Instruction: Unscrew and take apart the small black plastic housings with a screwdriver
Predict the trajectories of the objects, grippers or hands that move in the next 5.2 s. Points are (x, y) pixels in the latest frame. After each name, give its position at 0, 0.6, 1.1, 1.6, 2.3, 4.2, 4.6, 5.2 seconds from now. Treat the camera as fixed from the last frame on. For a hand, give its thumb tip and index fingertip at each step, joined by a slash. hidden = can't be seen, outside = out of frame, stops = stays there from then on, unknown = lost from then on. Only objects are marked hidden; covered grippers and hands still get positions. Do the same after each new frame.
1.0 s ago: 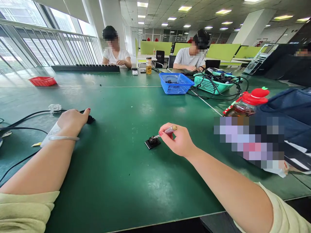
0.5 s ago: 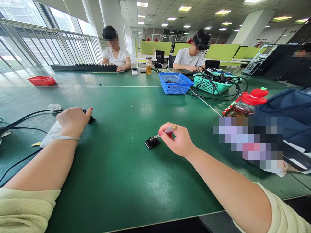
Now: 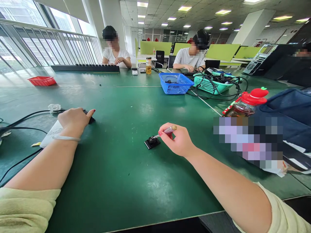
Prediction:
left hand: (94, 111)/(83, 117) (93, 110)/(82, 119) (92, 110)/(82, 119) (94, 111)/(82, 119) (78, 107)/(73, 110) (99, 117)/(92, 113) (96, 116)/(89, 111) (102, 110)/(91, 103)

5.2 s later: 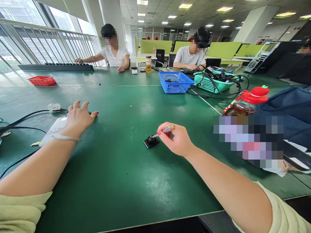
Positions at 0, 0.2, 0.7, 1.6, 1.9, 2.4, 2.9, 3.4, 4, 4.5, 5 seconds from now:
small screwdriver with clear handle: (165, 131) (165, 131) (164, 147) (164, 147) (171, 141) (172, 139) (173, 140) (171, 141) (169, 144) (168, 147) (174, 129)
left hand: (100, 110)/(90, 103) (133, 127)/(129, 114) (152, 145)/(157, 138) (151, 144)/(156, 136) stops
right hand: (159, 132)/(160, 138) (159, 131)/(160, 137) (156, 146)/(160, 149) (156, 146)/(158, 150) (158, 138)/(164, 147) (162, 132)/(170, 146) (162, 131)/(169, 146) (162, 134)/(170, 148) (154, 143)/(162, 150) (153, 145)/(162, 150) (164, 121)/(168, 133)

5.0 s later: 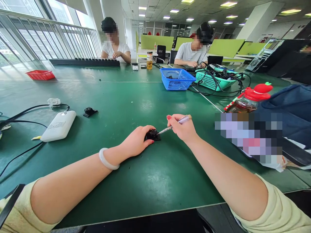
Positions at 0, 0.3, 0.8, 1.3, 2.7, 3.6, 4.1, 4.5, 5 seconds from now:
small screwdriver with clear handle: (176, 124) (178, 121) (172, 120) (169, 120) (167, 121) (173, 117) (172, 121) (173, 125) (170, 129)
right hand: (166, 116)/(170, 128) (173, 106)/(176, 122) (174, 107)/(171, 119) (169, 112)/(172, 115) (167, 114)/(171, 115) (177, 108)/(180, 109) (173, 116)/(172, 112) (173, 122)/(172, 119) (169, 128)/(167, 126)

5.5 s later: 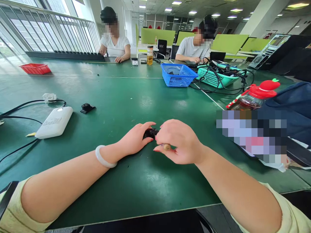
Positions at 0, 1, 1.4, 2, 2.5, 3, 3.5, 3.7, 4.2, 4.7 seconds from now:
small screwdriver with clear handle: (164, 146) (173, 119) (176, 114) (166, 122) (168, 121) (176, 121) (176, 122) (170, 124) (173, 127) (163, 125)
left hand: (152, 139)/(156, 126) (151, 137)/(154, 126) (151, 137)/(154, 117) (152, 137)/(152, 128) stops
right hand: (157, 145)/(159, 147) (174, 114)/(175, 115) (176, 110)/(178, 111) (162, 122)/(165, 117) (167, 118)/(168, 114) (172, 117)/(173, 119) (172, 117)/(173, 117) (168, 122)/(167, 121) (168, 126)/(168, 127) (158, 126)/(160, 126)

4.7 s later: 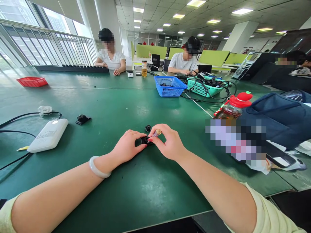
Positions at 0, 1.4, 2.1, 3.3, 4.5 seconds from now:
small screwdriver with clear handle: (155, 135) (166, 121) (166, 122) (164, 124) (163, 125)
black plastic housing: (143, 140) (148, 135) (98, 127) (79, 130) (79, 130)
left hand: (146, 144)/(147, 139) (155, 138)/(151, 124) (103, 129)/(106, 125) (76, 118)/(79, 115) (76, 119)/(77, 123)
right hand: (150, 136)/(151, 136) (165, 118)/(165, 117) (165, 118)/(165, 117) (163, 120)/(164, 118) (162, 121)/(163, 119)

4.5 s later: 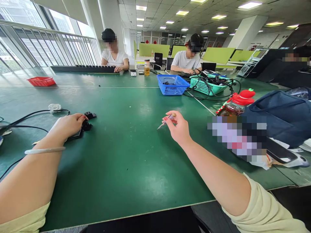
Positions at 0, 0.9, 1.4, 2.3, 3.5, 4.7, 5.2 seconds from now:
small screwdriver with clear handle: (166, 121) (166, 121) (166, 122) (166, 121) (161, 130) (148, 153) (161, 129)
black plastic housing: (87, 126) (87, 126) (87, 126) hidden (148, 133) stops
right hand: (165, 117)/(166, 116) (165, 117)/(166, 116) (165, 117)/(166, 115) (165, 118)/(165, 116) (161, 129)/(159, 130) (147, 149)/(144, 152) (160, 129)/(158, 130)

